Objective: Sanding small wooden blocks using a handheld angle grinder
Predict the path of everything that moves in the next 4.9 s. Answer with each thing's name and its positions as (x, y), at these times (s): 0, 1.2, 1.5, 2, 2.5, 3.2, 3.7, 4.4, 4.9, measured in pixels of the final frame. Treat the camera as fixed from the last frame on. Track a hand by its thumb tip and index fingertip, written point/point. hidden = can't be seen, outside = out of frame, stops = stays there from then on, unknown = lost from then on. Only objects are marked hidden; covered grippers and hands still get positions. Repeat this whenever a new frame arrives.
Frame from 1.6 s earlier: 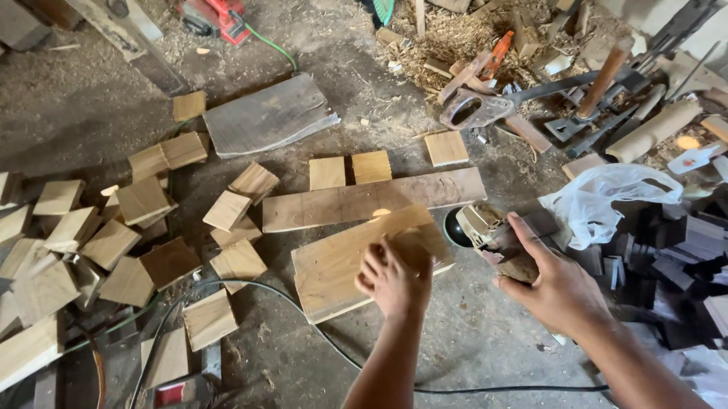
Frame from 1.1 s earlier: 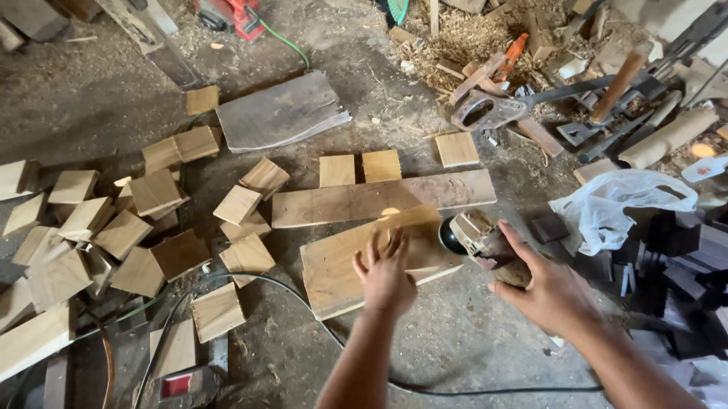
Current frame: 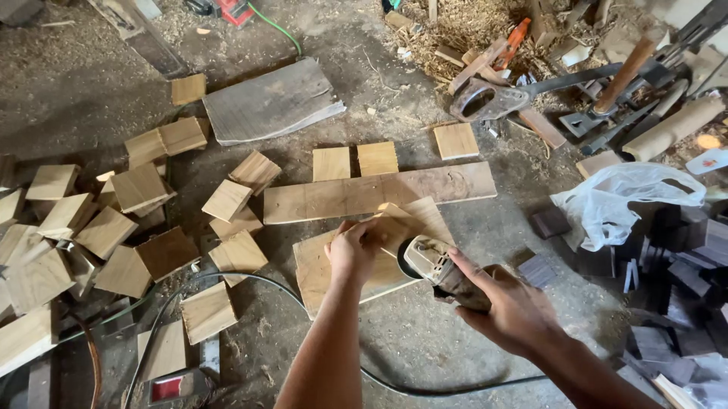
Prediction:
angle grinder: (446, 273) (512, 247) (507, 250) (504, 256) (508, 247) (479, 237) (441, 245) (463, 230) (458, 232)
small square wooden block: (392, 227) (377, 254) (245, 356) (259, 388) stops
small square wooden block: (208, 312) (208, 312) (208, 312) (208, 312) (293, 286) (407, 240) (403, 248) (411, 242) (410, 244)
left hand: (384, 239)/(378, 223) (387, 268)/(399, 243) (271, 378)/(280, 351) (255, 322)/(218, 281) (255, 273)/(299, 256) (410, 251)/(401, 237) (408, 256)/(406, 244) (411, 252)/(406, 235) (413, 251)/(407, 237)
right hand: (459, 310)/(455, 249) (515, 299)/(536, 225) (509, 296)/(529, 223) (505, 303)/(525, 227) (510, 302)/(538, 227) (484, 291)/(502, 209) (460, 296)/(456, 216) (468, 274)/(475, 195) (466, 278)/(472, 199)

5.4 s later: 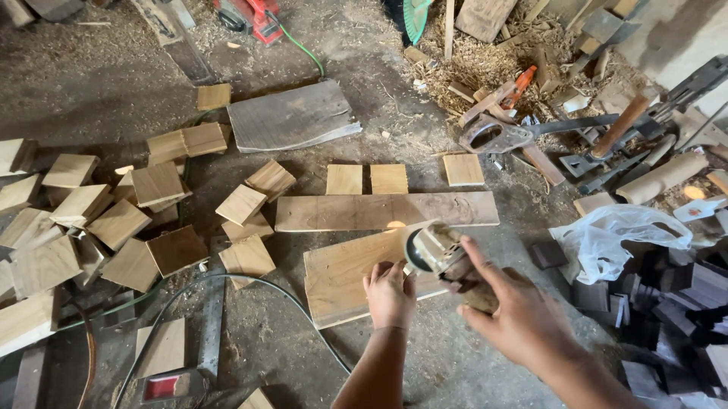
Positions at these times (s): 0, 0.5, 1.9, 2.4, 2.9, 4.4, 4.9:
angle grinder: (452, 264) (474, 247) (461, 261) (455, 262) (482, 250) (539, 252) (465, 264)
small square wooden block: (409, 268) (417, 260) (413, 266) (412, 268) (420, 258) (451, 244) (414, 265)
left hand: (410, 275)/(405, 262) (415, 272)/(406, 261) (409, 275)/(408, 261) (411, 274)/(407, 265) (416, 271)/(407, 261) (439, 255)/(432, 242) (420, 271)/(413, 258)
right hand: (463, 310)/(467, 236) (479, 292)/(492, 216) (470, 304)/(477, 230) (466, 306)/(473, 233) (488, 295)/(499, 219) (528, 299)/(565, 227) (474, 313)/(484, 238)

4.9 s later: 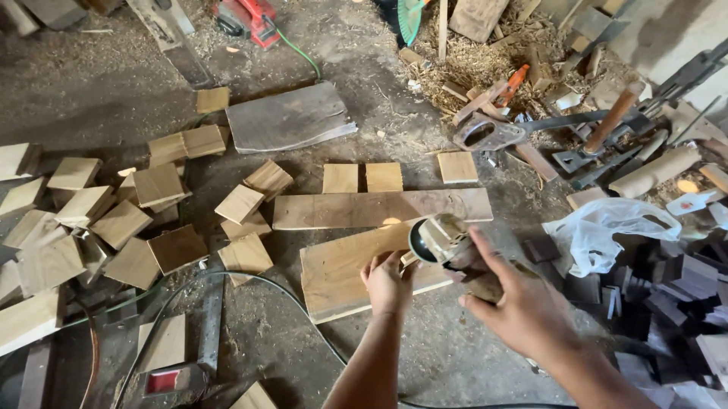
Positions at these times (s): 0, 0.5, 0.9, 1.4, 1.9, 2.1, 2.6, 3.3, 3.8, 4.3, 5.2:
angle grinder: (457, 256) (445, 258) (472, 242) (446, 254) (509, 238) (526, 249) (521, 247) (451, 253) (448, 252) (450, 254) (457, 251)
small square wooden block: (408, 259) (406, 262) (418, 254) (408, 262) (421, 254) (426, 250) (427, 248) (413, 259) stops
left hand: (416, 266)/(408, 253) (415, 267)/(411, 255) (417, 265)/(413, 254) (416, 267)/(411, 257) (419, 268)/(410, 257) (440, 266)/(414, 230) (423, 258)/(418, 249) (417, 265)/(413, 253) stops
right hand: (467, 304)/(475, 230) (459, 304)/(459, 227) (476, 286)/(489, 212) (456, 297)/(461, 225) (501, 277)/(533, 212) (513, 291)/(551, 223) (507, 287)/(548, 222) (463, 301)/(466, 225) (458, 299)/(463, 223) (460, 300)/(466, 223) (465, 295)/(474, 220)

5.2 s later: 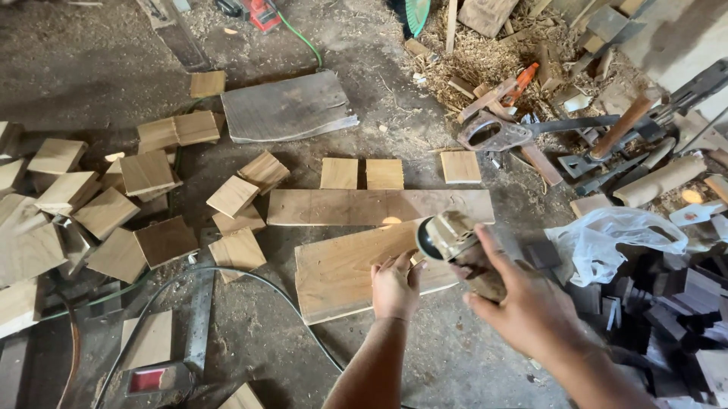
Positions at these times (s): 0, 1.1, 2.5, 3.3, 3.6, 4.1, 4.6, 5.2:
angle grinder: (464, 254) (474, 248) (538, 251) (457, 259) (454, 258) (474, 251) (485, 251) (515, 248)
small square wooden block: (417, 259) (421, 255) (446, 238) (416, 262) (415, 260) (422, 258) (426, 257) (435, 253)
left hand: (421, 266)/(416, 252) (419, 266)/(416, 251) (439, 244)/(436, 242) (422, 267)/(416, 257) (420, 268)/(416, 262) (425, 267)/(417, 256) stops
right hand: (471, 299)/(483, 223) (477, 289)/(493, 214) (529, 298)/(565, 228) (465, 307)/(475, 228) (465, 304)/(471, 229) (478, 297)/(493, 220) (487, 293)/(506, 219) (512, 297)/(538, 222)

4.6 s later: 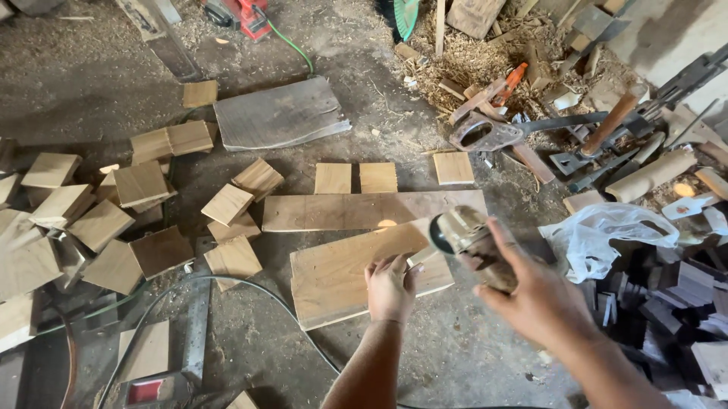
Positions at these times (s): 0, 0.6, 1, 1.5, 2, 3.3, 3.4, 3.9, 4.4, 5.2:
angle grinder: (477, 249) (506, 244) (536, 254) (483, 258) (478, 259) (466, 265) (461, 267) (495, 254) (468, 263) (460, 267)
small square wooden block: (421, 257) (430, 253) (443, 246) (423, 263) (428, 265) (424, 268) (422, 270) (432, 261) (422, 267) (417, 269)
left hand: (418, 267)/(412, 255) (422, 268)/(414, 255) (444, 252)/(451, 240) (424, 273)/(417, 254) (427, 274)/(422, 263) (422, 276)/(420, 264) (423, 276)/(419, 264) (424, 274)/(420, 264) (420, 275)/(419, 262) (418, 277)/(417, 262)
right hand: (480, 291)/(497, 216) (505, 293)/(528, 218) (528, 303)/(561, 227) (483, 305)/(506, 227) (483, 307)/(498, 229) (474, 310)/(484, 232) (472, 317)/(477, 238) (493, 294)/(514, 223) (477, 307)/(484, 231) (472, 315)/(474, 238)

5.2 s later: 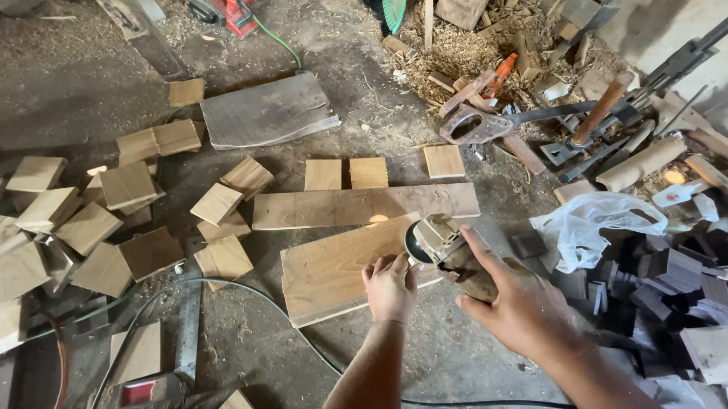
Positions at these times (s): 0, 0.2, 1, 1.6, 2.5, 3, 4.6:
angle grinder: (453, 258) (463, 254) (453, 259) (525, 240) (519, 248) (484, 253) (515, 245)
small square wooden block: (412, 261) (416, 259) (412, 262) (428, 250) stops
left hand: (412, 269)/(412, 254) (411, 271)/(413, 254) (415, 268)/(412, 259) (419, 264)/(409, 237) (419, 259)/(410, 250) (418, 266)/(413, 257) (418, 266)/(412, 257)
right hand: (465, 305)/(467, 228) (470, 297)/(479, 220) (465, 303)/(469, 228) (519, 283)/(547, 211) (510, 296)/(542, 220) (485, 301)/(504, 225) (507, 288)/(535, 215)

